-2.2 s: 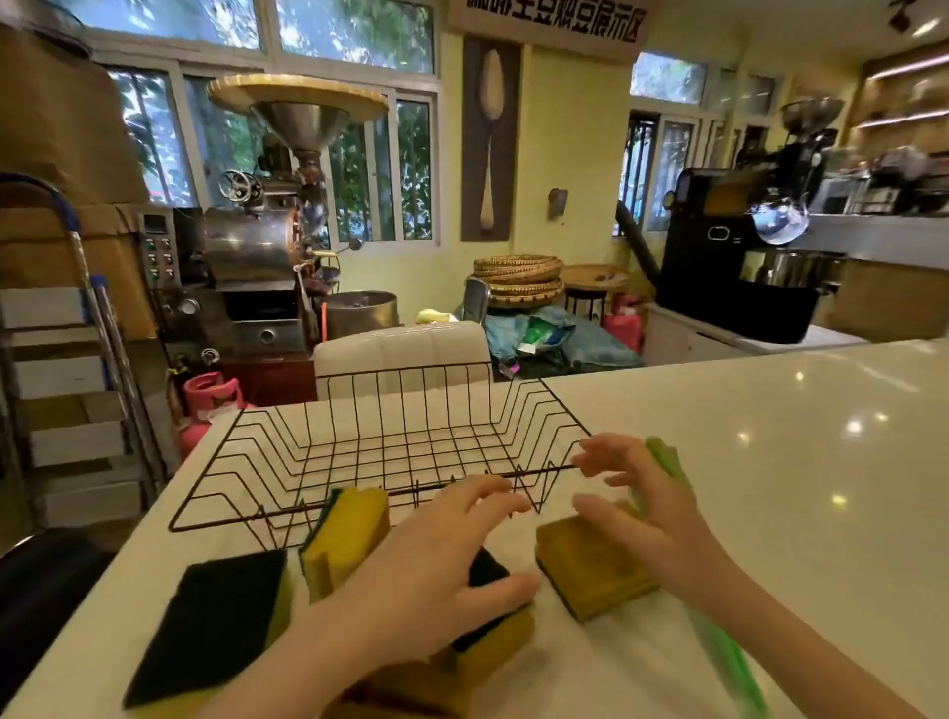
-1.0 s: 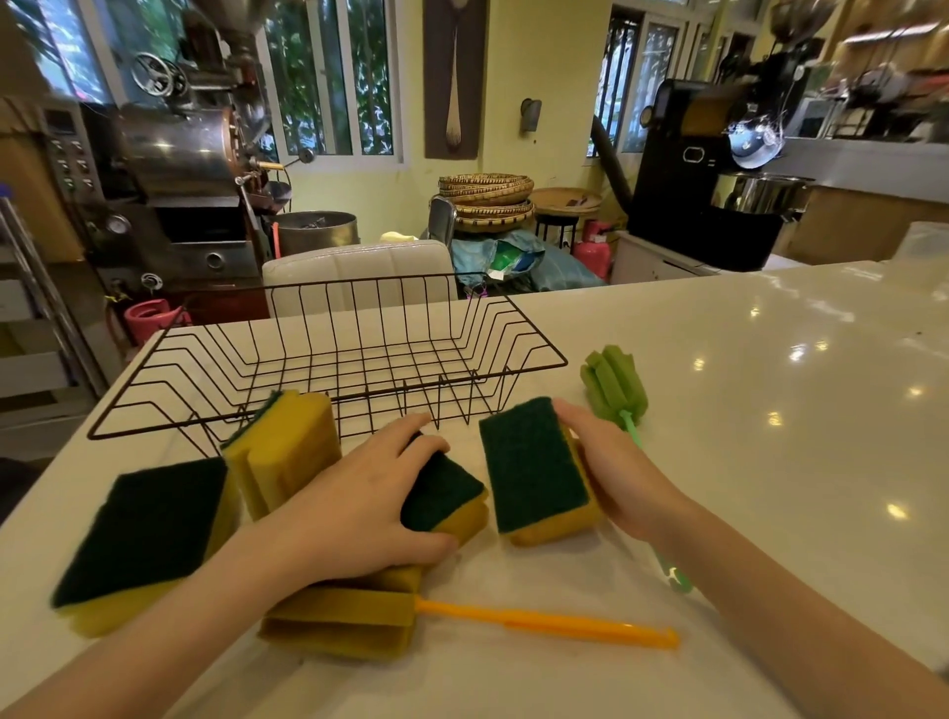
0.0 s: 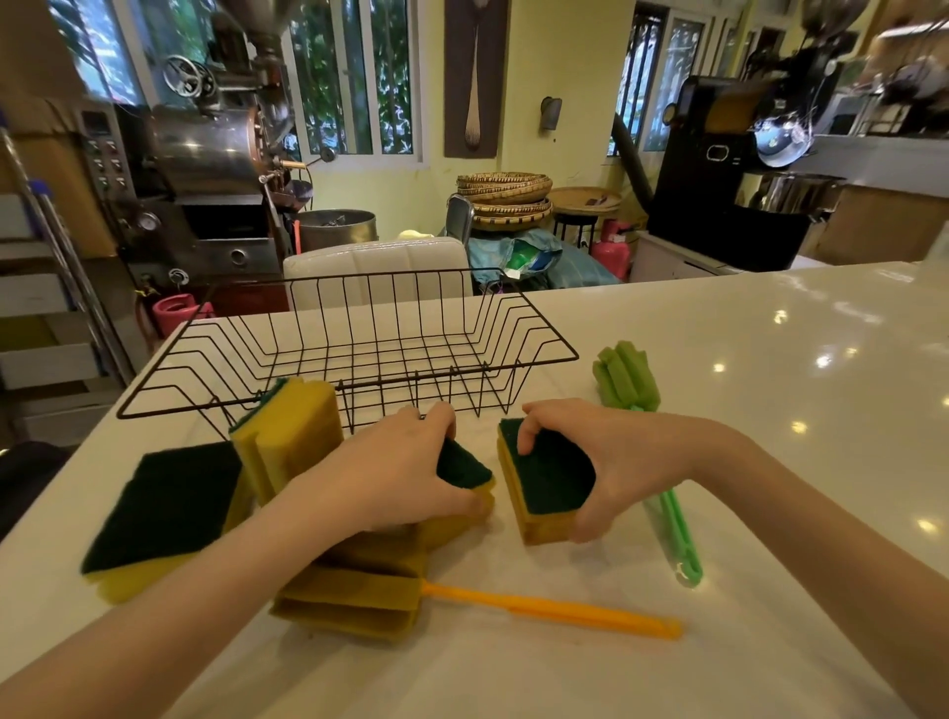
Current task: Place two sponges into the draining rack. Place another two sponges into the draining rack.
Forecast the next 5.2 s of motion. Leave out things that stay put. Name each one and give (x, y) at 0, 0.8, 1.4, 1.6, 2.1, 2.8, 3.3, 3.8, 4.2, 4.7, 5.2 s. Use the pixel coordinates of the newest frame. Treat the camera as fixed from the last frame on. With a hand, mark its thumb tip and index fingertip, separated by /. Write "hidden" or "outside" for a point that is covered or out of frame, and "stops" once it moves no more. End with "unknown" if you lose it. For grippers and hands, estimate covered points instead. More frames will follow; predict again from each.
yellow sponge with green scouring pad: (544, 482) (521, 277) (462, 322) (458, 331) stops
yellow sponge with green scouring pad: (452, 486) (427, 294) (396, 342) stops
yellow sponge with green scouring pad: (286, 436) (286, 436) (286, 436) (286, 436) (286, 436) (286, 436) (286, 436) (312, 441) (312, 469) (324, 469) (323, 466)
yellow sponge with dark green scouring pad: (168, 516) (168, 516) (168, 516) (168, 516) (168, 516) (168, 516) (168, 516) (205, 498) (203, 503) (193, 509) (186, 521)
left hand: (497, 503)/(467, 434) (459, 303)/(459, 255) (416, 350)/(418, 315) (421, 349)/(421, 317) (427, 351)/(427, 319) (344, 334)/(360, 289) (222, 498)/(234, 408) (222, 544)/(241, 455) (224, 550)/(237, 464) (221, 570)/(226, 465) (200, 560)/(219, 485)
right hand: (555, 535)/(512, 451) (525, 298)/(490, 248) (465, 336)/(437, 301) (461, 344)/(434, 309) (454, 353)/(428, 315) (365, 383)/(316, 265) (300, 490)/(219, 390) (327, 482)/(281, 410) (361, 520)/(307, 464) (378, 484)/(332, 467) (289, 485)/(301, 436)

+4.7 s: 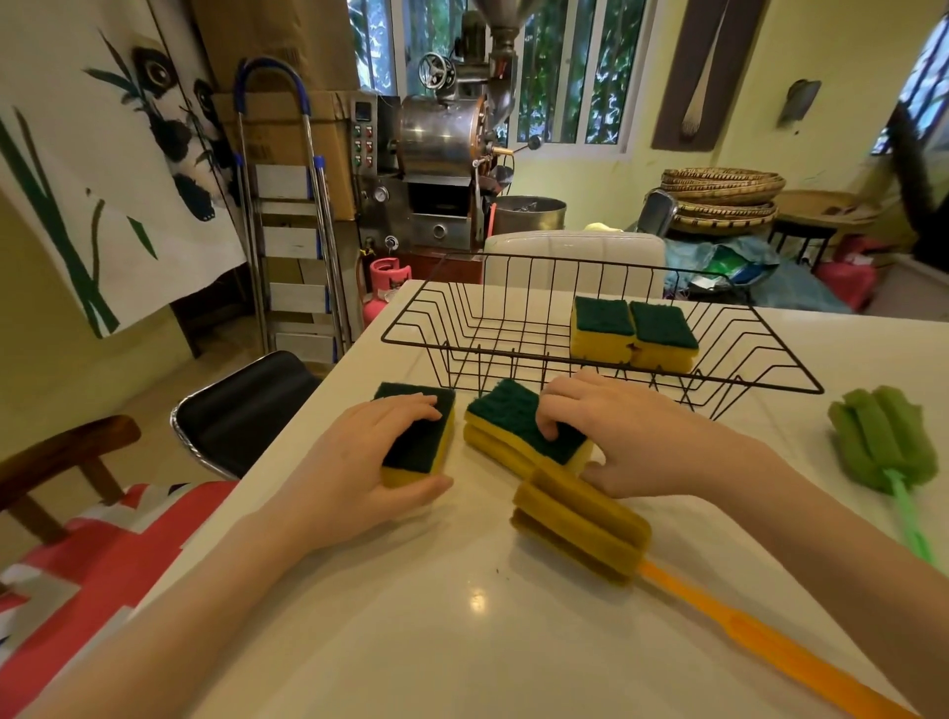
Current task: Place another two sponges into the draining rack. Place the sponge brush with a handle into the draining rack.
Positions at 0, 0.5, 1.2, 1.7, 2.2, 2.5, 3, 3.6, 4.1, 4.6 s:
yellow sponge with green scouring pad: (523, 431) (521, 429) (554, 348) (583, 273) (545, 287) (549, 313) (543, 329) (543, 326) (549, 321) (549, 321)
yellow sponge with dark green scouring pad: (414, 433) (404, 440) (410, 350) (480, 288) (485, 314) (484, 318) (485, 320) (485, 323) (491, 312) (491, 312)
left hand: (453, 487)/(453, 404) (425, 475)/(446, 419) (428, 376)/(457, 316) (498, 301)/(511, 257) (501, 326)/(513, 292) (499, 329)/(508, 299) (501, 333)/(509, 302) (514, 336)/(514, 307) (664, 379)/(686, 266) (615, 646)/(693, 511)
right hand: (572, 461)/(535, 432) (499, 436)/(507, 397) (549, 343)/(547, 305) (565, 255)/(590, 249) (520, 269)/(550, 264) (524, 295)/(544, 289) (517, 303)/(537, 299) (547, 319)/(546, 306) (640, 361)/(651, 263) (720, 645)/(663, 550)

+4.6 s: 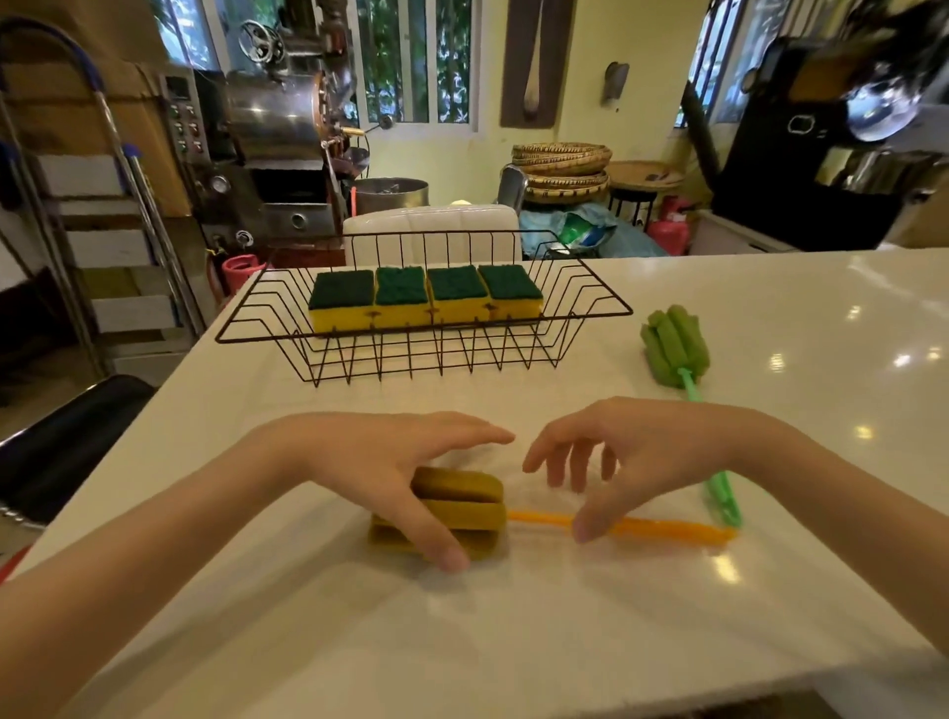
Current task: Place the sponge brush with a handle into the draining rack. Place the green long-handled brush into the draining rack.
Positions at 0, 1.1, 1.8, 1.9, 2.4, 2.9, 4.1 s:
yellow sponge brush with orange handle: (526, 517) (458, 255) (393, 317) (390, 316) (425, 293) stops
green long-handled sponge brush: (692, 396) (692, 396) (692, 396) (692, 396) (692, 396) (692, 396) (631, 268)
left hand: (469, 557)/(532, 431) (418, 262)/(429, 233) (362, 332)/(372, 304) (359, 339)/(371, 309) (422, 308)/(431, 286) (717, 422)/(730, 372) (622, 293)/(669, 244)
right hand: (560, 532)/(515, 471) (501, 269)/(490, 270) (435, 335)/(433, 339) (434, 335)/(426, 337) (517, 284)/(500, 252) (673, 311)/(698, 282) (683, 148)/(723, 132)

